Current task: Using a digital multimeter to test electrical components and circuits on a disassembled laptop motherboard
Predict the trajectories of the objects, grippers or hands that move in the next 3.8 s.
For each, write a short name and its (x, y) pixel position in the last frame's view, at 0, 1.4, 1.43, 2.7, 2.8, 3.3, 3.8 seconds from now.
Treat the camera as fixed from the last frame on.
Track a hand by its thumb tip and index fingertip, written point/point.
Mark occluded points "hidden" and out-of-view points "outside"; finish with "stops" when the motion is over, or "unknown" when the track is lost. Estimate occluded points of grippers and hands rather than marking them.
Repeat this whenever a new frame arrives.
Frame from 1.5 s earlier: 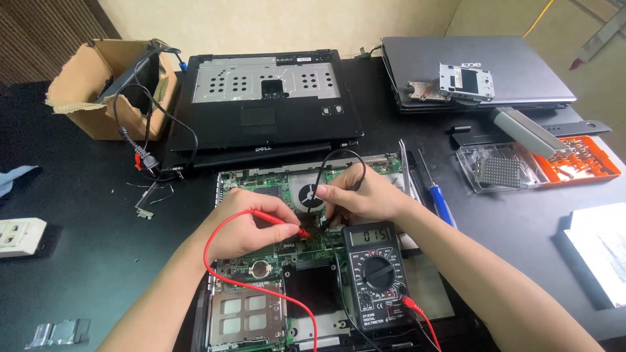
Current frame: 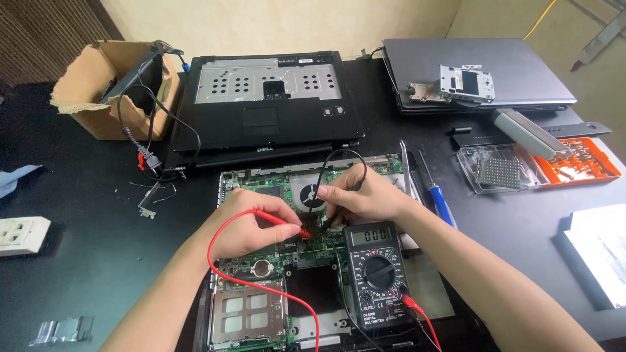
red multimeter probe: (282, 224) (241, 224) (240, 224) stops
black multimeter probe: (341, 205) (309, 227) stops
left hand: (293, 229)/(299, 226) (252, 228)/(258, 226) (252, 229)/(258, 226) (256, 236)/(262, 236) stops
right hand: (316, 190)/(327, 218) (308, 229)/(288, 231) (308, 229)/(288, 233) (303, 228)/(287, 233) (305, 226)/(288, 231) (304, 231)/(290, 238) (305, 230)/(289, 238)

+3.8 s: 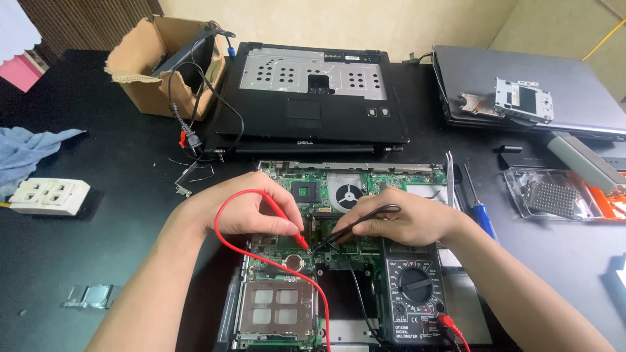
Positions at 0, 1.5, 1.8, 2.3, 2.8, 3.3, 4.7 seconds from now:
red multimeter probe: (286, 221) (285, 224) (285, 223) (287, 224) (288, 224) (290, 224) (348, 203)
black multimeter probe: (350, 228) (350, 229) (350, 228) (355, 223) (354, 224) (355, 225) (409, 190)
left hand: (300, 233)/(304, 234) (299, 235)/(304, 236) (299, 235)/(304, 237) (299, 235)/(304, 236) (300, 232)/(303, 236) (305, 232)/(307, 235) (350, 212)/(367, 206)
right hand: (350, 232)/(331, 238) (347, 235)/(330, 239) (347, 232)/(330, 238) (351, 228)/(334, 231) (352, 233)/(334, 240) (353, 233)/(334, 240) (398, 183)/(400, 197)

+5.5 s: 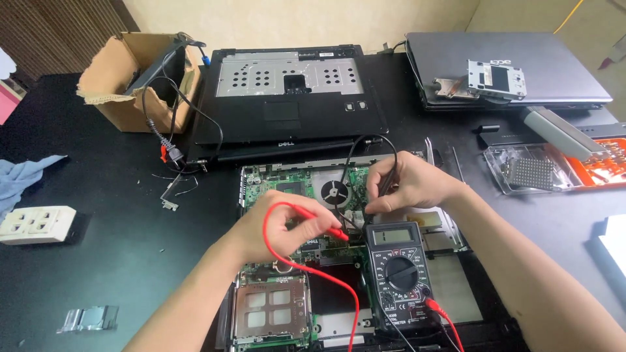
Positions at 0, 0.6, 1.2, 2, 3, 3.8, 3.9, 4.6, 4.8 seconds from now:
left hand: (329, 218)/(336, 232) (337, 231)/(346, 229) (336, 230)/(345, 228) (337, 232)/(347, 229) (336, 232)/(345, 230) (332, 228)/(343, 225) (330, 229)/(341, 226) (336, 230)/(345, 227) (336, 232)/(345, 228)

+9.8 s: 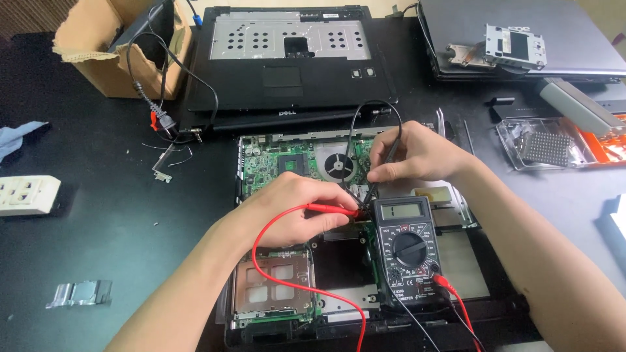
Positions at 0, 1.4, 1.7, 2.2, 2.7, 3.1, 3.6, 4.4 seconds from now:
left hand: (348, 217)/(356, 213) (345, 221)/(352, 217) (347, 222)/(350, 217) (345, 224)/(348, 217) (344, 225)/(348, 219) (343, 226)/(347, 221) (343, 228)/(346, 221) (341, 232)/(346, 221)

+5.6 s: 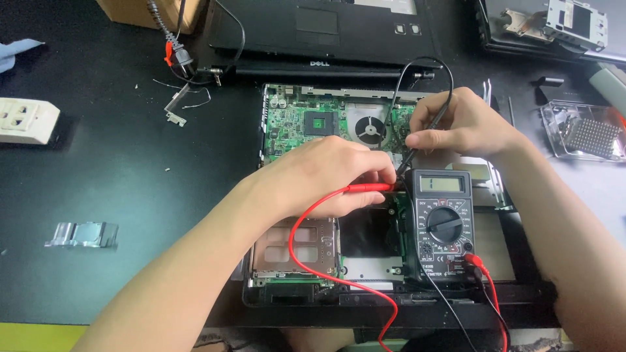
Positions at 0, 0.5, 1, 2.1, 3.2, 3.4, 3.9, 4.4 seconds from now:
left hand: (381, 201)/(389, 186) (381, 202)/(389, 187) (378, 205)/(379, 189) (370, 209)/(376, 186) (364, 205)/(373, 185) (366, 205)/(375, 185) (365, 205)/(375, 185) (370, 207)/(380, 184)

